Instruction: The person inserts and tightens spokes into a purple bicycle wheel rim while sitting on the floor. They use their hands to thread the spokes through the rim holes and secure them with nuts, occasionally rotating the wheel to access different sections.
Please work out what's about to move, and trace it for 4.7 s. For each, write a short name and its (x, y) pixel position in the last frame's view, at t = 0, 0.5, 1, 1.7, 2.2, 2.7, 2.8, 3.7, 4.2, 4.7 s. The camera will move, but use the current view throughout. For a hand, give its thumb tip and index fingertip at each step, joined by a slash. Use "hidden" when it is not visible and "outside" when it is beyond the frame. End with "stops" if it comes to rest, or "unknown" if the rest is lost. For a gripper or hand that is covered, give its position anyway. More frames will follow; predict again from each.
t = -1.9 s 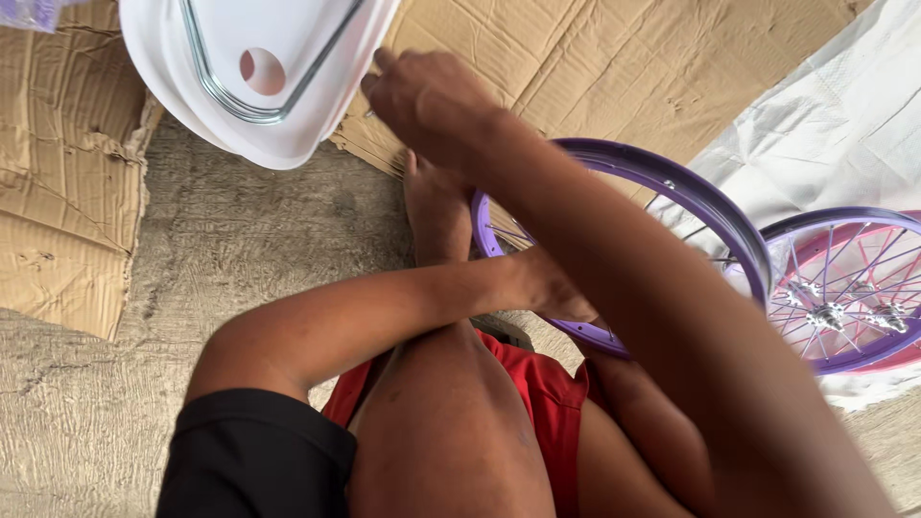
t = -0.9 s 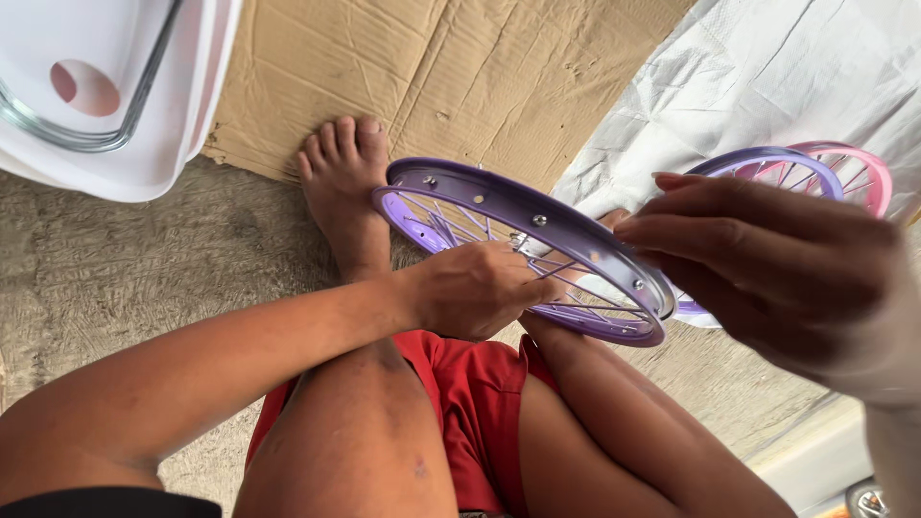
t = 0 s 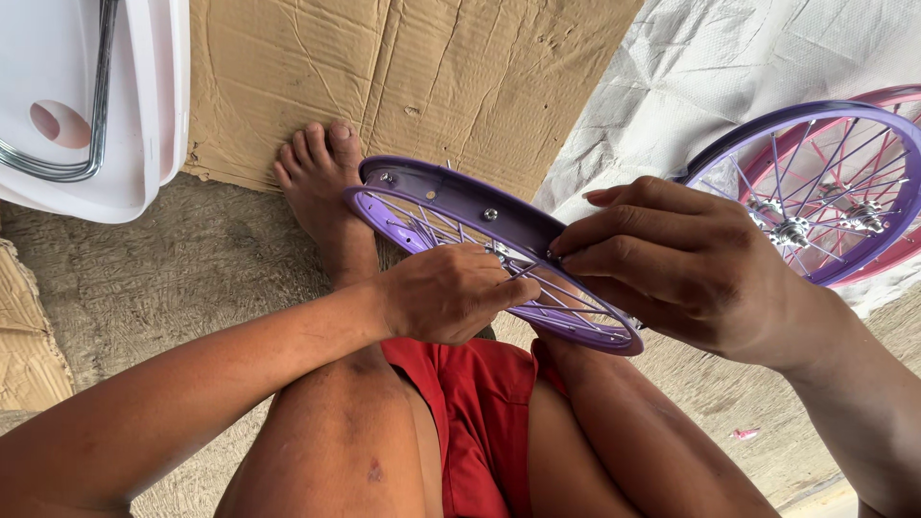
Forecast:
purple spoked bicycle wheel: (494, 256) (496, 247) (497, 236) (506, 225) (519, 217) (524, 212) stops
small silver spoke nut: (553, 255) (565, 236) (587, 218) (620, 202) (642, 194) (662, 187) (664, 187) (654, 188) (662, 184) (659, 180)
left hand: (500, 307)/(544, 284) (515, 300)/(559, 275) (529, 289)/(570, 261) (542, 281)/(563, 259) (541, 274)/(587, 246) stops
right hand: (573, 293)/(574, 264) (571, 268)/(581, 243) (585, 242)/(595, 214) (629, 221)/(618, 186) (652, 203)/(642, 179) (673, 193)/(658, 171) (678, 194)/(664, 170) (662, 196)/(651, 174) (675, 197)/(659, 168) (679, 199)/(655, 163)

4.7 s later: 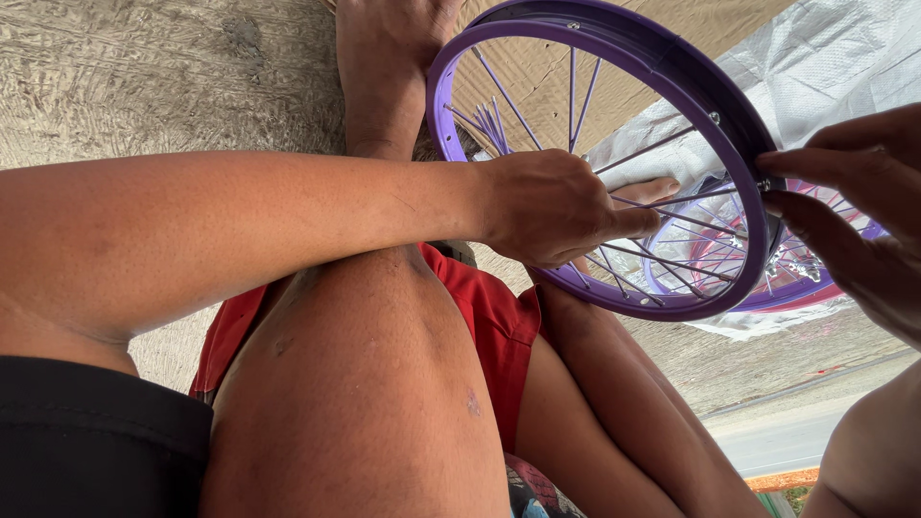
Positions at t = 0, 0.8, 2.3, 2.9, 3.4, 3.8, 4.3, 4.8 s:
purple spoked bicycle wheel: (603, 158) (599, 159) (584, 181) (596, 176) (597, 175) (597, 173) stops
small silver spoke nut: (764, 184) (758, 192) (689, 204) (720, 197) (728, 198) (735, 200) (742, 199) (750, 197)
left hand: (594, 229)/(655, 216) (600, 228)/(638, 217) (546, 242)/(626, 234) (558, 241)/(653, 230) (568, 244)/(653, 229) (579, 244)/(623, 232) (605, 241)/(669, 232) (608, 241)/(648, 228)
right hand: (771, 210)/(773, 167) (753, 200)/(768, 174) (700, 226)/(711, 199) (716, 218)/(746, 183) (743, 218)/(753, 180) (735, 214)/(757, 178) (743, 207)/(761, 179) (749, 221)/(769, 179)

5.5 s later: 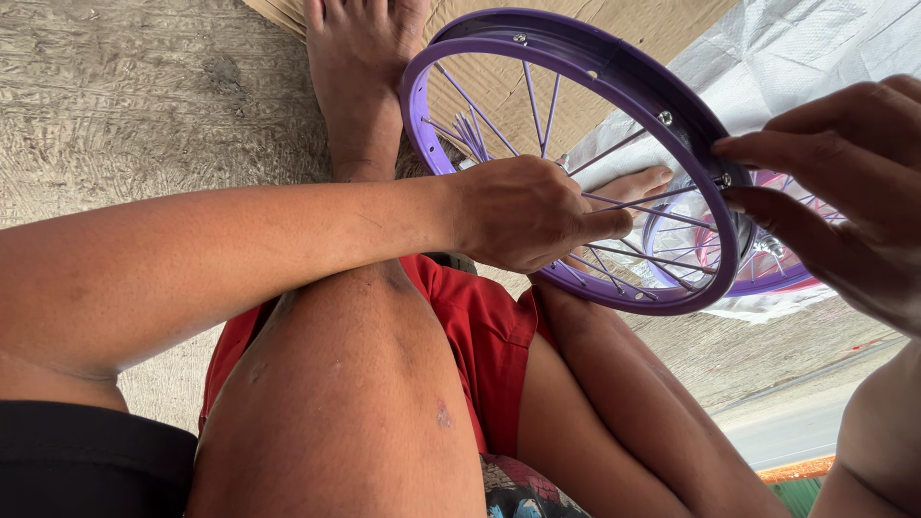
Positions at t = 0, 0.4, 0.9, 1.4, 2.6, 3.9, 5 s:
purple spoked bicycle wheel: (576, 163) (575, 161) (576, 160) (578, 157) (579, 147) (608, 160) (611, 152)
small silver spoke nut: (724, 180) (723, 181) (726, 178) (730, 166) (738, 143) hidden hidden
left hand: (590, 230)/(615, 217) (594, 233)/(616, 216) (590, 232)/(613, 215) (596, 232)/(631, 210) (600, 229)/(665, 179) (664, 126)/(677, 128) (669, 107)/(679, 120)
right hand: (727, 203)/(730, 166) (730, 202)/(733, 167) (726, 200)/(732, 157) (730, 189)/(734, 151) (772, 160)/(740, 97) (724, 159)/(728, 105) (721, 145)/(731, 93)

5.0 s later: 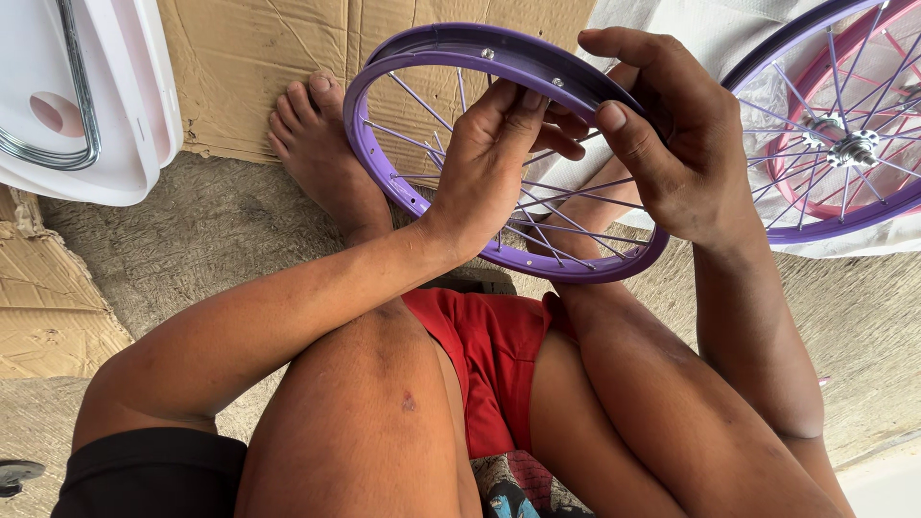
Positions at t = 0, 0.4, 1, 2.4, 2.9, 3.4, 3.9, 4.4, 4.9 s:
purple spoked bicycle wheel: (508, 154) (509, 153) (510, 153) (512, 149) (511, 150) (524, 132) (526, 143) (522, 152) (521, 150)
left hand: (542, 90)/(575, 92) (540, 100)/(573, 96) (549, 101)/(580, 95) (549, 94)/(576, 91) (538, 89)/(574, 84) (474, 146)/(467, 151) (492, 165)/(473, 160) (489, 172)/(489, 167) (478, 176)/(476, 171)
right hand: (601, 103)/(597, 47) (603, 102)/(598, 49) (600, 103)/(595, 39) (614, 99)/(609, 43) (609, 89)/(615, 42) (628, 55)/(634, 11) (668, 126)/(671, 91) (664, 141)/(667, 100) (664, 137)/(668, 96)

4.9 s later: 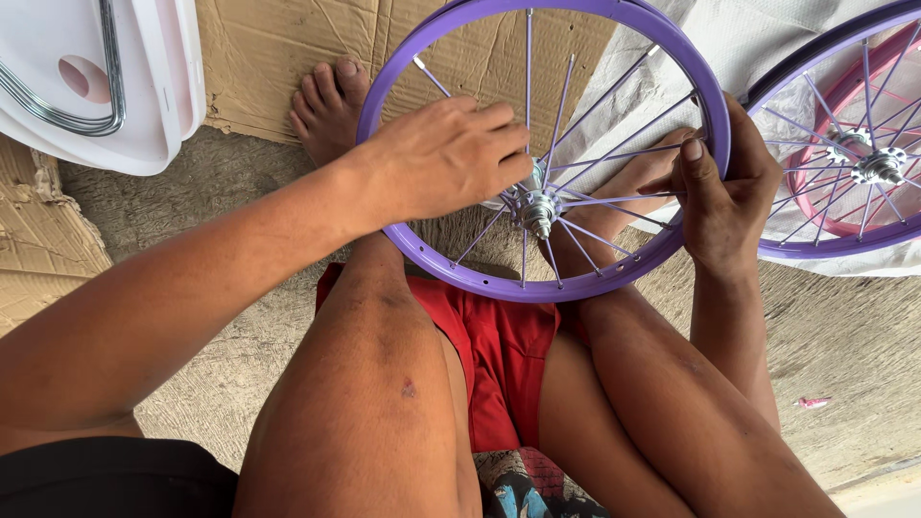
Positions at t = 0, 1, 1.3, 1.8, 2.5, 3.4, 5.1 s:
purple spoked bicycle wheel: (543, 144) (544, 146) (543, 145) (541, 139) (539, 142) (541, 141) (466, 22)
left hand: (497, 168)/(495, 162) (547, 177)/(543, 140) (553, 158)/(539, 125) (562, 153)/(547, 154) (555, 137)/(550, 139) (532, 98)/(526, 114) outside
right hand: (690, 139)/(697, 98) (683, 131)/(690, 90) (681, 130)/(687, 90) (687, 137)/(688, 102) (687, 137)/(690, 100) (692, 146)/(696, 110) outside

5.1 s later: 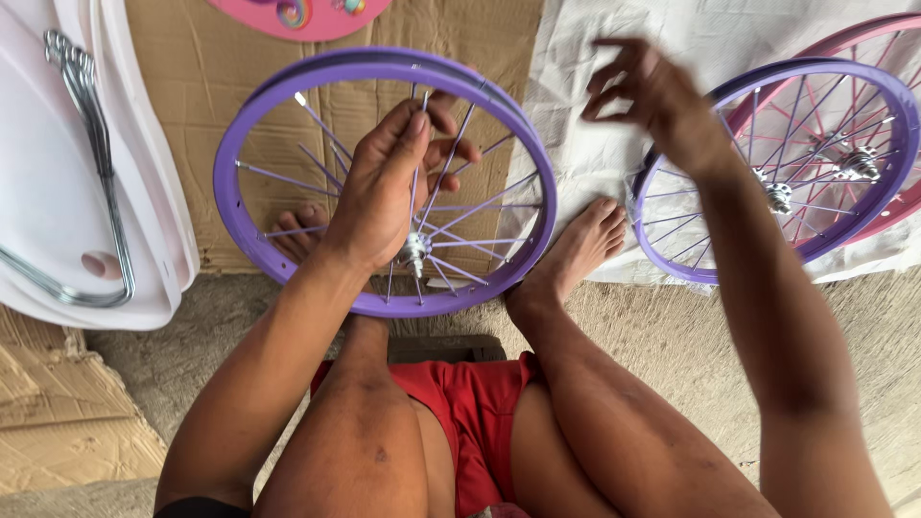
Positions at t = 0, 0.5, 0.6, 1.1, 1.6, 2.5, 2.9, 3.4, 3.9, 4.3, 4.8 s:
purple spoked bicycle wheel: (386, 183) (405, 187) (404, 185) (404, 223) (408, 272) (407, 262) (412, 255) (425, 242) (436, 238) (456, 227) (484, 221)
small silver spoke nut: hidden hidden hidden hidden hidden (503, 297) (512, 290) (536, 277) (544, 279) (582, 269) hidden
left hand: (419, 124)/(448, 127) (444, 148)/(471, 161) (440, 146)/(468, 159) (459, 229)/(489, 244) (469, 338)/(444, 328) (482, 305)/(472, 294) (490, 303)/(481, 295) (498, 286)/(512, 287) (507, 291)/(520, 289) (551, 280)/(563, 269) (596, 267)/(597, 252)

